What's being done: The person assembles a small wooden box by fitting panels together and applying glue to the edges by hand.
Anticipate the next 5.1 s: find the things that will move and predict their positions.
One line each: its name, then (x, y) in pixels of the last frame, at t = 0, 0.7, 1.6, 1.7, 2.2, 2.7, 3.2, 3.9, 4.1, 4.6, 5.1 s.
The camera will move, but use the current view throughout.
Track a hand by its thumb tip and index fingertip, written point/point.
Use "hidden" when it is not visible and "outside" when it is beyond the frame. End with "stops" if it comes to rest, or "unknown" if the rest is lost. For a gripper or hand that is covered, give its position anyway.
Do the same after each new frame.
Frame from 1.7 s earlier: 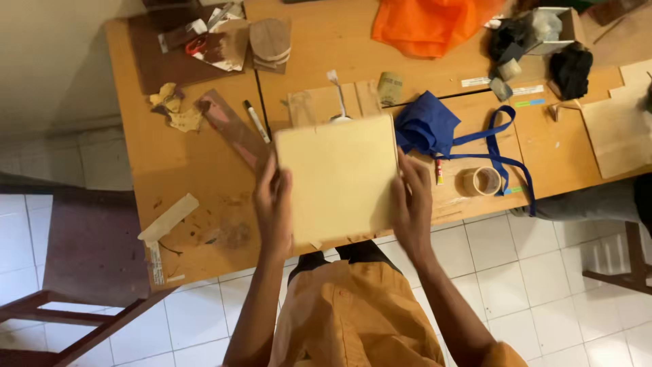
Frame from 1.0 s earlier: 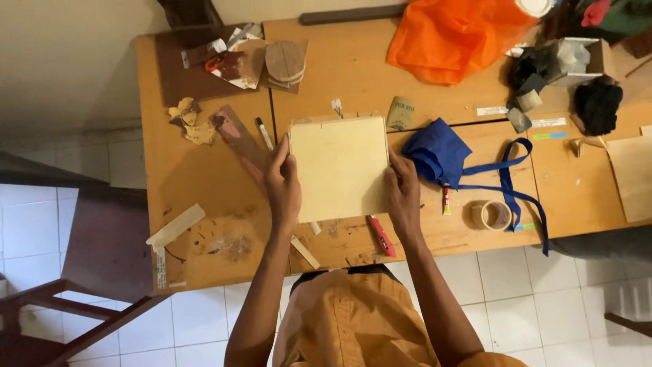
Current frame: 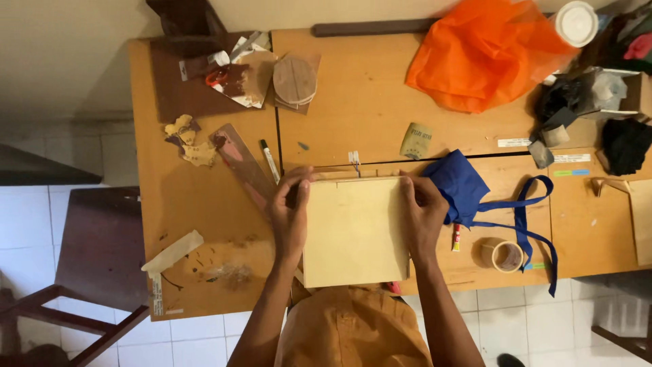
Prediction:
pale square plywood panel: (356, 231) (357, 289) (357, 257) (357, 252) (356, 256) (356, 253) (355, 251) (354, 227) (358, 238) (356, 230) (353, 228)
brown wooden box frame with round white light: (351, 173) (351, 196) (351, 196) (351, 196) (351, 196) (351, 196) (351, 196) hidden hidden hidden hidden
left hand: (307, 182)/(312, 174) (401, 267)/(428, 237) (316, 293)/(301, 260) (312, 281)/(296, 253) (309, 277)/(300, 244) (310, 258)/(300, 225) (309, 201)/(297, 167) (309, 187)/(301, 160) (319, 260)/(300, 204) (308, 253)/(307, 221) (304, 243)/(292, 208)
right hand: (404, 179)/(399, 178) (396, 305)/(404, 287) (407, 303)/(411, 282) (424, 284)/(429, 258) (407, 260)/(414, 236) (411, 254)/(412, 232) (371, 314)/(407, 252) (368, 282)/(406, 228) (373, 290)/(403, 239) (396, 270)/(406, 235) (411, 236)/(412, 208)

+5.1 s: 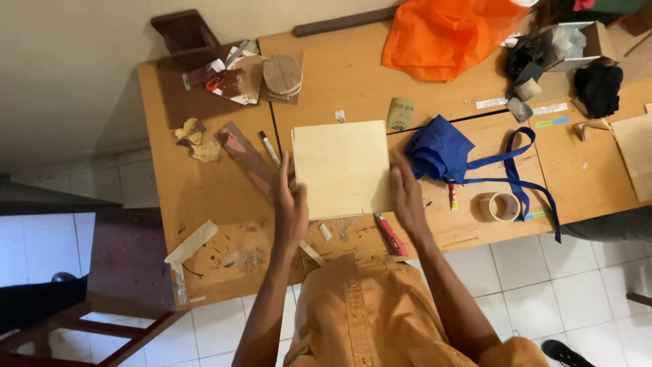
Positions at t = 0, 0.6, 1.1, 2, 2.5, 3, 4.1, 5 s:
pale square plywood panel: (342, 169) (342, 169) (341, 167) (338, 164) (341, 168) (340, 147) (329, 71) (329, 125)
brown wooden box frame with round white light: hidden hidden hidden hidden hidden (341, 198) (330, 137) (350, 192)
left hand: (300, 186)/(287, 158) (295, 154)/(289, 132) (298, 171)/(290, 143) (296, 162)/(294, 157) (299, 167)/(304, 176) (296, 141)/(295, 149) (290, 62)/(285, 76) (304, 143)/(303, 150)
right hand: (394, 168)/(393, 148) (391, 138)/(383, 125) (387, 165)/(387, 140) (384, 153)/(382, 132) (385, 154)/(384, 134) (374, 136)/(371, 125) (364, 54)/(359, 50) (341, 83)/(337, 87)

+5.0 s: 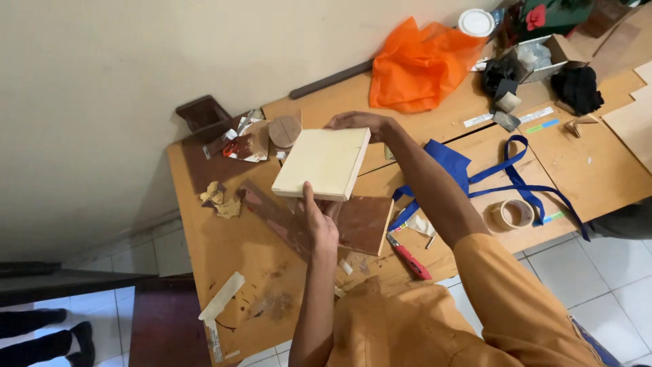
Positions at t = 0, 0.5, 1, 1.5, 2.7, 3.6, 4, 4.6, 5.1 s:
pale square plywood panel: (323, 162) (314, 163) (317, 166) (331, 168) (350, 172) (351, 226) (367, 254) (362, 252) (363, 260)
brown wooden box frame with round white light: (351, 216) (353, 210) (356, 208) (370, 208) (336, 228) (318, 191) (340, 202) stops
left hand: (303, 179)/(305, 188) (304, 181)/(310, 190) (321, 184)/(327, 189) (337, 185)/(336, 191) (357, 190)/(356, 193) (303, 244)/(324, 245) (324, 266)/(317, 258) (310, 262)/(309, 248) (313, 263)/(309, 249)
right hand: (327, 127)/(325, 131) (364, 161)/(362, 157) (359, 182)/(362, 179) (384, 174)/(382, 174) (435, 167)/(411, 169) (398, 194)/(395, 214) (410, 226)/(399, 219) (407, 216)/(391, 203) (407, 227)/(398, 213)

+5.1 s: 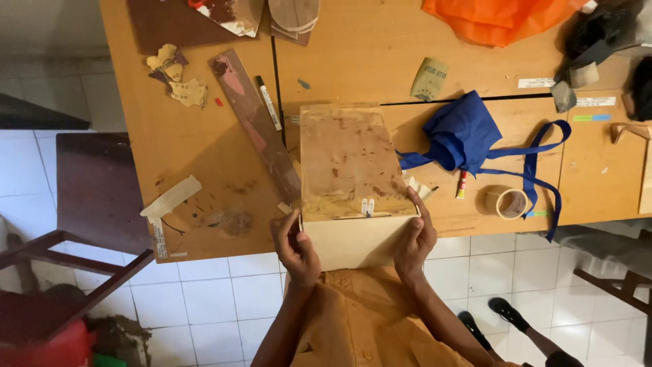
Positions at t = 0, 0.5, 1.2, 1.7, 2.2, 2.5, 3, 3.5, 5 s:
pale square plywood panel: (359, 243) (356, 210) (353, 112) (354, 118) (357, 84) (361, 37) outside (359, 9) (357, 3)
brown wooden box frame with round white light: (350, 165) (349, 136) (345, 175) (353, 183) (348, 164) (343, 128) (343, 96) (344, 100) (347, 88)
left hand: (298, 232)/(296, 209) (294, 186)/(296, 164) (290, 71)/(302, 54) (302, 97)/(280, 67) (312, 107)/(315, 71) (302, 51)/(311, 17) (329, 45)/outside (296, 35)/outside (294, 21)/outside
right hand: (422, 222)/(413, 193) (421, 167)/(410, 146) (413, 60)/(398, 80) (406, 133)/(419, 96) (414, 92)/(404, 64) (420, 46)/(405, 15) (395, 61)/outside (412, 60)/(400, 23) (402, 10)/outside

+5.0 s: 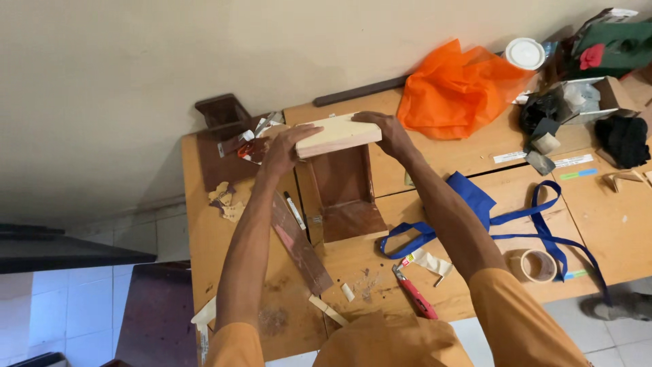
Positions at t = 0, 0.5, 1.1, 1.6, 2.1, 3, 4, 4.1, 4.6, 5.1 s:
pale square plywood panel: (337, 134) (339, 135) (341, 144) (352, 147) (392, 125) (370, 195) stops
brown wooden box frame with round white light: (342, 183) (344, 185) (346, 194) (346, 204) (388, 241) (390, 315) (391, 322) stops
left hand: (300, 150)/(324, 129) (310, 155)/(324, 131) (305, 165)/(322, 142) (313, 170)/(327, 146) (352, 168)/(337, 156) (342, 231)/(336, 227) (333, 237)/(333, 228) stops
right hand: (368, 131)/(353, 119) (366, 132)/(357, 120) (365, 143)/(358, 130) (371, 141)/(364, 130) (398, 160)/(397, 147) (397, 226)/(416, 228) (411, 216)/(417, 217) (410, 217)/(416, 217) (413, 219)/(411, 209) (413, 220)/(413, 210)

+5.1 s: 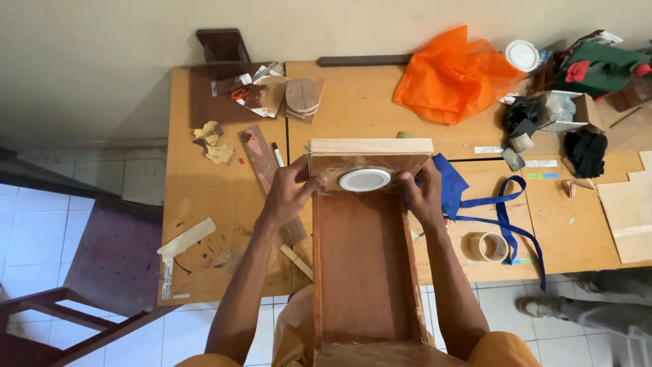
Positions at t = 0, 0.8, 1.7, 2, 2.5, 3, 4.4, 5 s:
pale square plywood panel: (371, 145) (382, 129) (350, 150) (360, 172) (340, 176) (316, 184) (343, 136) (332, 160)
brown wooden box frame with round white light: (366, 260) (368, 247) (475, 231) (485, 220) (465, 208) (426, 200) (332, 195) (341, 203)
left hand: (323, 177)/(324, 167) (330, 159)/(324, 156) (366, 160)/(343, 167) (374, 168)/(354, 169) (358, 169)/(335, 166) (329, 175)/(325, 179) (309, 167)/(315, 146) (303, 188)/(312, 175)
right hand: (404, 169)/(404, 164) (417, 159)/(415, 145) (390, 141)/(376, 154) (388, 142)/(374, 152) (392, 166)/(383, 168) (396, 146)/(392, 145) (379, 137)/(379, 119) (367, 159)/(365, 143)

